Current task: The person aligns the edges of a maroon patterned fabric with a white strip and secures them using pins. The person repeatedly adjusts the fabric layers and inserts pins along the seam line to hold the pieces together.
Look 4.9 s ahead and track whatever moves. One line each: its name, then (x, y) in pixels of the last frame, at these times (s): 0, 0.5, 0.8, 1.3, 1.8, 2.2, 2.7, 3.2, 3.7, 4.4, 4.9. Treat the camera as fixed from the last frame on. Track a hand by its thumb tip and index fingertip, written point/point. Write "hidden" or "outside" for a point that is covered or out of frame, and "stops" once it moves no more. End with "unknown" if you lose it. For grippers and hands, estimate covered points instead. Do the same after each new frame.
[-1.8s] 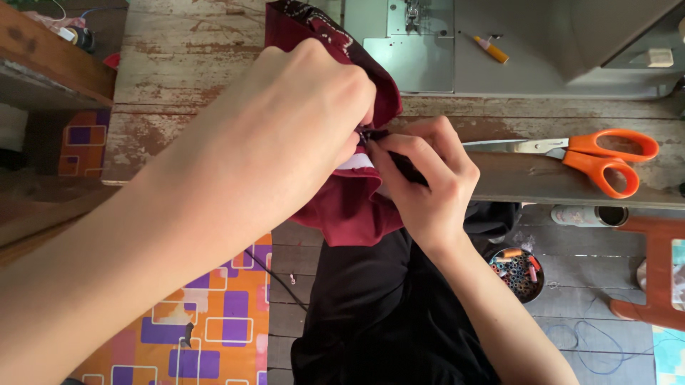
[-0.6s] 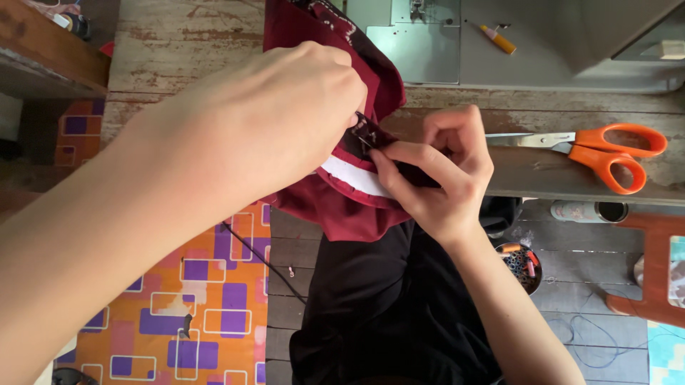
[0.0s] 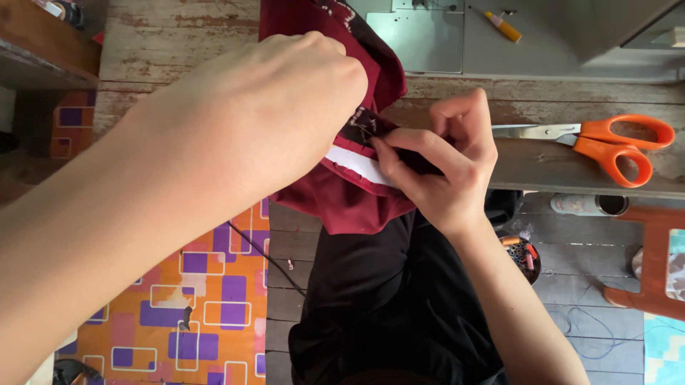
maroon patterned fabric with white strip: (351, 155) (361, 170) (383, 197) (367, 174) (340, 169) (339, 175) (346, 185) (346, 188) (356, 191) (356, 178) (352, 192)
thin metal sewing pin: (367, 133) hidden hidden hidden (379, 171) (384, 179) (388, 187) (387, 190) (382, 180) (369, 170) (367, 159)
left hand: (321, 116)/(318, 111) (333, 139)/(330, 125) (312, 162)/(322, 143) (333, 136)/(335, 119) (344, 144)/(340, 145) (346, 157)/(351, 153) (347, 164)/(354, 159) (376, 169)/(382, 161) (350, 165)/(357, 158) (356, 134)/(352, 102) (344, 118)/(347, 80)
right hand: (379, 145)/(392, 137) (380, 139)/(392, 133) (388, 143)/(404, 135) (374, 143)/(393, 137) (375, 193)/(398, 172) (387, 191)/(400, 180) (397, 184)/(400, 179) (383, 201)/(396, 183) (374, 187)/(403, 182) (362, 187)/(383, 176) (362, 171)/(380, 165)

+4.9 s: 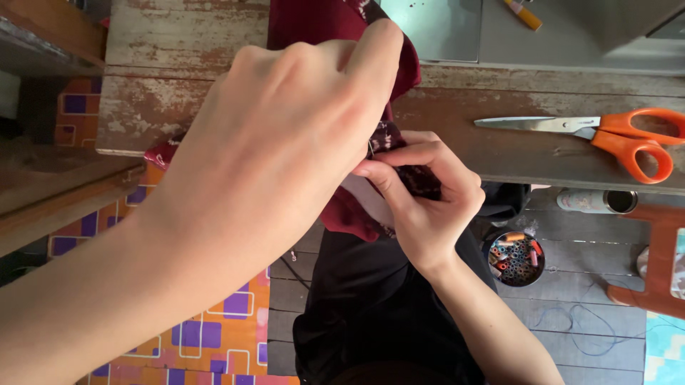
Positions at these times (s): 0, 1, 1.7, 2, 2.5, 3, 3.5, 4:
maroon patterned fabric with white strip: (355, 187) (328, 169) (328, 166) (327, 162) (334, 175) (337, 182) (330, 184) (324, 191)
thin metal sewing pin: (371, 151) (373, 165) (375, 168) (375, 170) (376, 172) (372, 184) stops
left hand: (347, 109)/(352, 68) (359, 156)/(354, 84) (361, 158)/(353, 101) (365, 150)/(361, 102) (332, 160)/(345, 103) (333, 169)/(349, 108) (339, 172)/(343, 107) (327, 181)/(341, 128)
right hand: (365, 164)/(384, 158) (361, 173)/(393, 161) (379, 163)/(396, 169) (369, 176)/(400, 169) (382, 176)/(399, 168) (379, 177)/(396, 172) stops

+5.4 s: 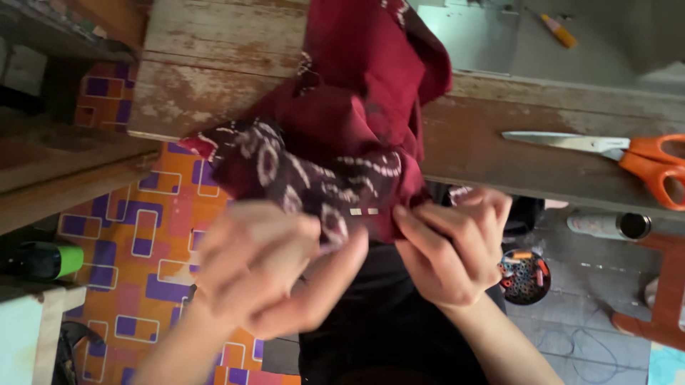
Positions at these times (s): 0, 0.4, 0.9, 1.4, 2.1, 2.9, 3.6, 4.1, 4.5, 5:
maroon patterned fabric with white strip: (342, 128) (336, 152) (325, 159) (318, 149) (320, 149) (391, 174) (385, 188) (395, 188) (409, 198) (424, 184)
thin metal sewing pin: (364, 212) (379, 250) (373, 254) (349, 252) (353, 242) (426, 219) hidden hidden (475, 196) (432, 236)
left hand: (345, 221)/(366, 237) (304, 247)/(301, 280) (309, 270)/(315, 298) (307, 282)/(321, 291) (337, 266)/(348, 254) (369, 207)/(367, 193) (406, 176)/(396, 150) (422, 174)/(419, 161) (409, 181)/(396, 162) (421, 266)/(422, 223)
right hand: (393, 223)/(405, 213) (392, 232)/(412, 242) (401, 224)/(417, 240) (389, 231)/(404, 234) (358, 252)/(379, 249) (456, 229)/(473, 213) (431, 191)/(452, 174) (455, 164)/(467, 163) (487, 209)/(498, 193) (451, 243)/(461, 216)

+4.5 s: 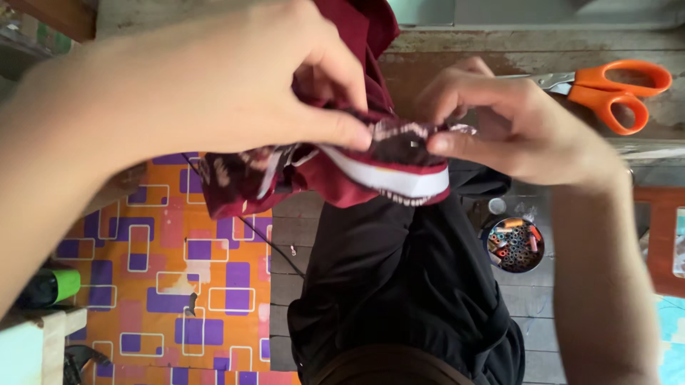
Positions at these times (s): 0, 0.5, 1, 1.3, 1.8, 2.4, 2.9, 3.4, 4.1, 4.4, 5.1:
maroon patterned fabric with white strip: (353, 155) (346, 124) (292, 138) (292, 141) (299, 146) stops
thin metal sewing pin: (413, 143) (362, 173) (336, 177) (328, 188) (359, 183) (357, 186) (342, 182) (345, 187) (344, 182) stops
left hand: (345, 134)/(336, 123) (343, 191)/(348, 159) (301, 201)/(292, 169) (299, 204)/(291, 175) (294, 202)/(289, 178) (295, 202)/(289, 178) (296, 196)/(285, 173) (295, 194)/(280, 172) (295, 191)/(277, 164) stops
right hand: (428, 156)/(436, 139) (388, 182)/(392, 155) (362, 192)/(345, 165) (344, 185)/(337, 164) (398, 184)/(389, 168) (390, 183)/(384, 169) (373, 186)/(375, 168) (379, 191)/(373, 178) (373, 186)/(372, 170) (371, 186)/(371, 170) (366, 183)/(371, 170)

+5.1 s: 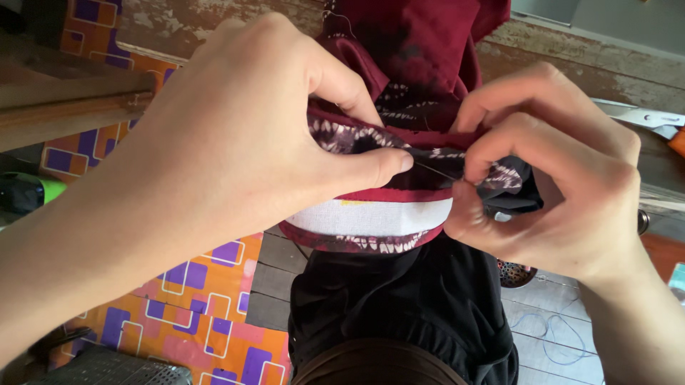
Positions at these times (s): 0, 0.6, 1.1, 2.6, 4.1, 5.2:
maroon patterned fabric with white strip: (398, 123) (404, 121) (401, 125) (396, 145) (470, 76) (490, 124)
thin metal sewing pin: (436, 171) (437, 158) (435, 176) (414, 217) hidden hidden
left hand: (387, 168)/(363, 134) (393, 169)/(362, 132) (395, 167)/(375, 133) (388, 221)/(377, 184) (488, 223)/(490, 183) (449, 236)/(448, 158)
right hand: (459, 181)/(481, 170) (456, 174)/(479, 166) (448, 193)/(467, 175) (426, 226)/(447, 211) (527, 196)/(550, 189) (515, 216)/(567, 199)

